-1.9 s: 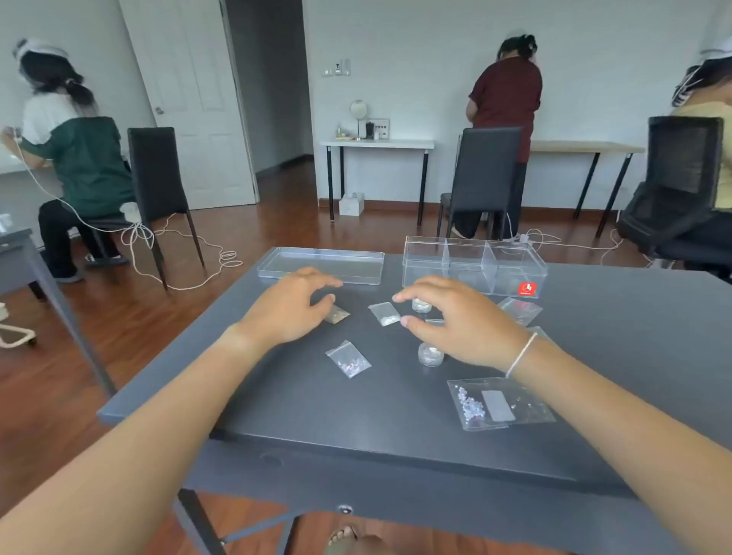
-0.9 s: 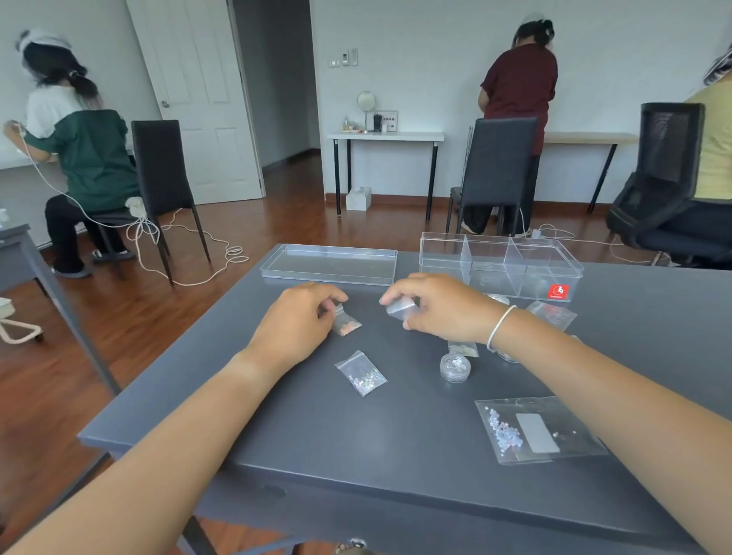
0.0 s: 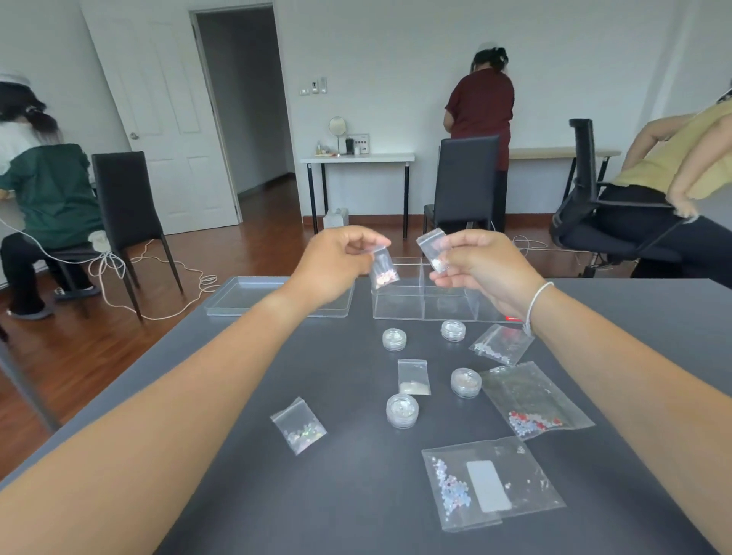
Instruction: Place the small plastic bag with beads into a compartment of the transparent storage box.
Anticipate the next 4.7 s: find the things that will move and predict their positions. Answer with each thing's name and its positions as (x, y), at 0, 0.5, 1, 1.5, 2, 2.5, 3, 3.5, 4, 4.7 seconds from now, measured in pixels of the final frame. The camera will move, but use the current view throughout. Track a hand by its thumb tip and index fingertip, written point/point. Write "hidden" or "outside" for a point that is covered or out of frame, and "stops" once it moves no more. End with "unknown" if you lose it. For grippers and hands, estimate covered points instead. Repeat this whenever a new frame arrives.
small bag of pink beads: (383, 268) (396, 283) (389, 304) (389, 304) hidden hidden hidden hidden hidden hidden
small bag of white beads: (435, 251) (438, 244) (411, 267) (396, 281) (395, 301) (395, 301) (395, 301) (395, 301) (395, 301) hidden
small bag of multicolored beads: (299, 426) (299, 426) (299, 426) (299, 426) (297, 423) (301, 404) (299, 404) (351, 324) (391, 270) (394, 294)
small bag of pale shiny beads: (413, 377) (413, 377) (413, 377) (413, 377) (413, 377) (413, 376) (411, 380) (433, 347) (453, 312) (453, 312)
left hand: (367, 261)/(390, 243) (390, 265)/(406, 265) (357, 266)/(374, 263) (329, 381)/(345, 366) (310, 420)/(328, 398) (313, 384)/(315, 372) (306, 389)/(320, 383) (352, 305)/(364, 304) (382, 259)/(403, 255) (392, 270)/(414, 278)
right hand: (442, 260)/(430, 251) (439, 238)/(436, 244) (419, 257)/(410, 249) (401, 278)/(394, 264) (420, 251)/(403, 256) (402, 381)/(401, 362) (404, 381)/(406, 373) (425, 331)/(427, 328) (454, 296)/(442, 287) (455, 295)/(440, 287)

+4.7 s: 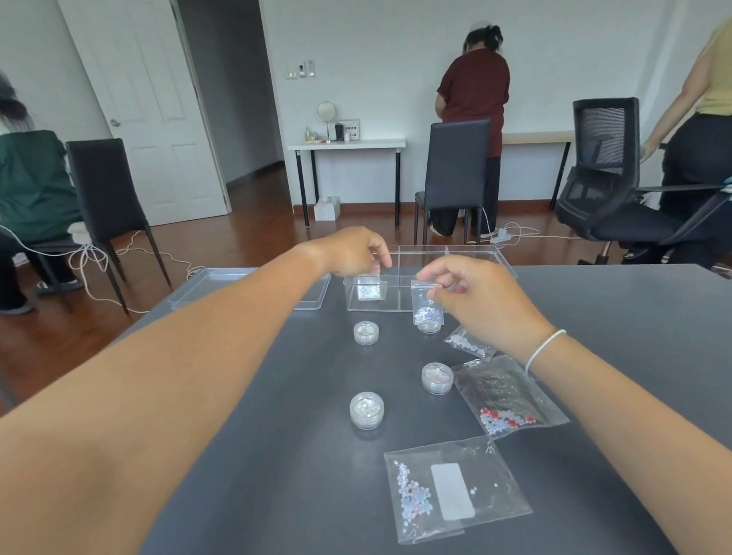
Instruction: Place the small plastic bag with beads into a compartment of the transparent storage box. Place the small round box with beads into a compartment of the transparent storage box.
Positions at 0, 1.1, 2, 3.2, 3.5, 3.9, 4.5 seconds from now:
small bag of pale shiny beads: (427, 304) (394, 254) (373, 294) stops
small round clear bead box: (366, 333) (367, 333) (364, 334) (378, 281) (409, 249) (416, 269) (412, 281)
small round clear bead box: (429, 325) (429, 325) (429, 325) (432, 308) (467, 263) (482, 259) (479, 263)
left hand: (368, 260)/(390, 268) (374, 328)/(376, 316) (372, 341)/(372, 334) (384, 288)/(387, 279) (420, 253)/(418, 247) (426, 272)/(422, 267) (417, 281)/(417, 276)
right hand: (428, 286)/(413, 278) (400, 242)/(392, 233) (402, 250)/(395, 261) (428, 307)/(425, 303) (460, 263)/(459, 261) (476, 255)/(475, 253) (474, 262)/(475, 258)

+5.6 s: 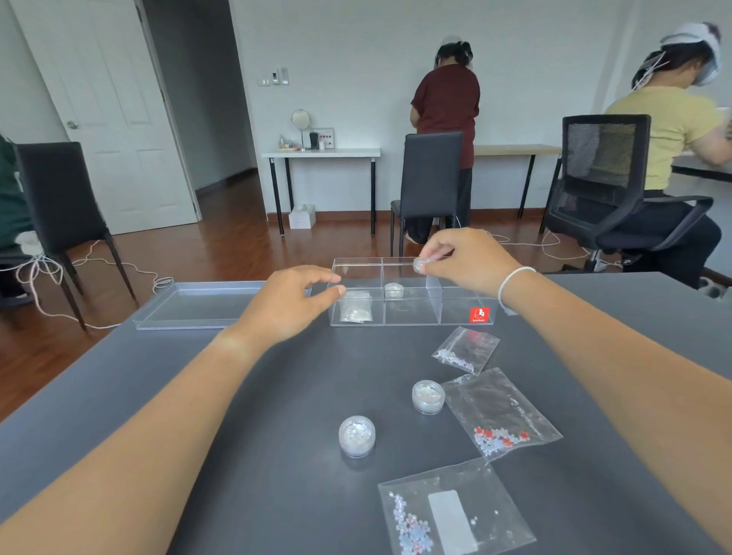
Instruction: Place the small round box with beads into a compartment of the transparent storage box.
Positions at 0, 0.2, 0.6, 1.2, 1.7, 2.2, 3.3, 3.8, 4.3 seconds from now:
small round clear bead box: (422, 266) (413, 275) (413, 288) stops
small round clear bead box: (428, 397) (428, 397) (428, 397) (428, 397) (427, 397) (429, 389) (462, 309) (471, 295) (472, 295)
small round clear bead box: (357, 436) (357, 436) (357, 436) (357, 436) (357, 436) (357, 436) (386, 284) (400, 288) (400, 305)
left hand: (341, 285)/(342, 279) (339, 286)/(342, 278) (339, 287)/(342, 278) (340, 289)/(343, 279) (339, 292)/(341, 274) (376, 357)/(388, 344) (394, 293)/(407, 272) (411, 294)/(411, 282) (410, 308)/(412, 297)
right hand: (414, 265)/(418, 265) (410, 270)/(415, 273) (411, 283)/(418, 280) (412, 306)/(413, 313) (413, 403)/(403, 375) (415, 402)/(410, 386) (454, 313)/(452, 298) (461, 296)/(463, 281) (460, 294)/(461, 279)

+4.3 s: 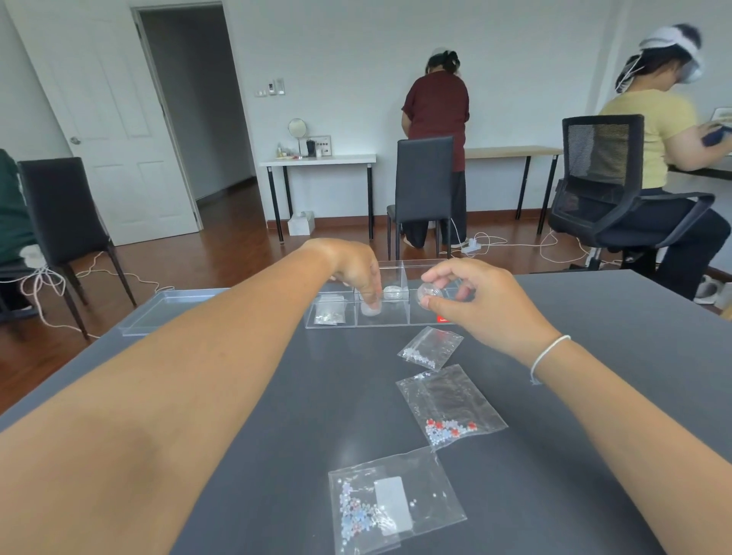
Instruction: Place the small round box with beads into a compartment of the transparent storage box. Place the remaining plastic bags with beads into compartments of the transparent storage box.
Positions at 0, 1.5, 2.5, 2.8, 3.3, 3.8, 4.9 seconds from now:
small round clear bead box: (430, 295) (391, 283) (395, 306) stops
medium clear bag of beads: (431, 347) (431, 347) (431, 347) (431, 347) (430, 348) (466, 334) (493, 306)
large bag of red and blue beads: (451, 405) (451, 405) (451, 405) (451, 405) (451, 405) (451, 405) (448, 388)
left hand: (381, 310)/(383, 299) (307, 304)/(319, 289) (307, 305)/(320, 290) (307, 305)/(320, 289) (330, 305)/(340, 289) (420, 364)/(421, 352) (426, 354)/(429, 357)
right hand: (418, 295)/(419, 281) (379, 284)/(381, 278) (389, 282)/(387, 287) (429, 304)/(438, 311) (434, 344)/(451, 347) (482, 320)/(485, 320) (515, 278)/(504, 280)

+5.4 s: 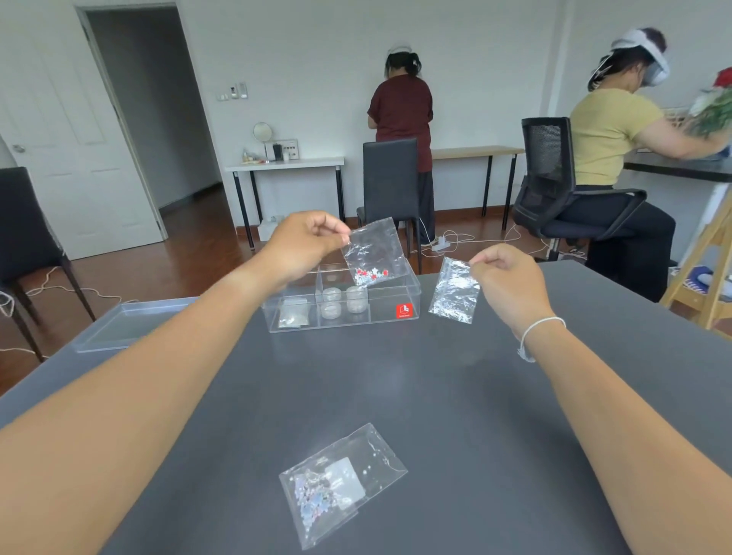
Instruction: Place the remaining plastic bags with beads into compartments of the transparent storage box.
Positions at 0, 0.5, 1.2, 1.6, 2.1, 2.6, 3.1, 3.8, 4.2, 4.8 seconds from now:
medium clear bag of beads: (455, 291) (451, 295) (440, 292) (404, 252) (391, 282) (395, 280) (395, 280) (395, 280) hidden hidden
large bag of red and blue beads: (375, 252) (383, 269) (387, 297) (387, 297) (387, 297) (387, 297) (387, 297) hidden hidden hidden
large white-labeled bag of blue beads: (341, 483) (341, 483) (341, 483) (341, 483) (341, 483) (341, 483) (343, 486) (374, 267) (390, 257) (393, 287)
left hand: (350, 238)/(352, 235) (367, 238)/(374, 242) (351, 259)/(359, 256) (351, 376)/(362, 370) (363, 428)/(380, 404) (372, 442)/(385, 425) (371, 467)/(380, 434) (364, 240)/(373, 236) (383, 234)/(391, 233) (380, 267)/(379, 245)
right hand: (477, 264)/(468, 263) (471, 267)/(461, 266) (456, 266)/(448, 264) (422, 236)/(417, 232) (401, 270)/(388, 272) (423, 277)/(414, 272) (431, 323)/(434, 307) stops

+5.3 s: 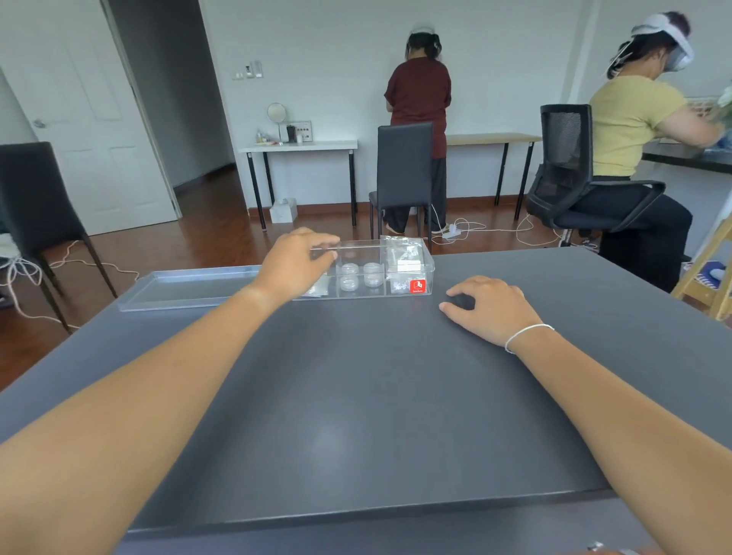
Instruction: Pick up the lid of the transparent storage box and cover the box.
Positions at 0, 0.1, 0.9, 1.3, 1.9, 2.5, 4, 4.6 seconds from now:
transparent storage box lid: (198, 287) (198, 287) (198, 287) (186, 302) (186, 258) (294, 233) (360, 242) (359, 251)
left hand: (332, 251)/(338, 239) (298, 259)/(307, 246) (155, 314)/(166, 299) (142, 318)/(150, 318) (98, 264)/(106, 245) (206, 243)/(212, 235) (302, 253)/(287, 235) (302, 260)/(288, 244)
right hand: (441, 301)/(445, 295) (429, 309)/(434, 304) (239, 338)/(234, 310) (231, 311)/(228, 310) (246, 260)/(235, 262) (373, 218)/(358, 218) (422, 245)/(432, 232) (420, 248)/(428, 236)

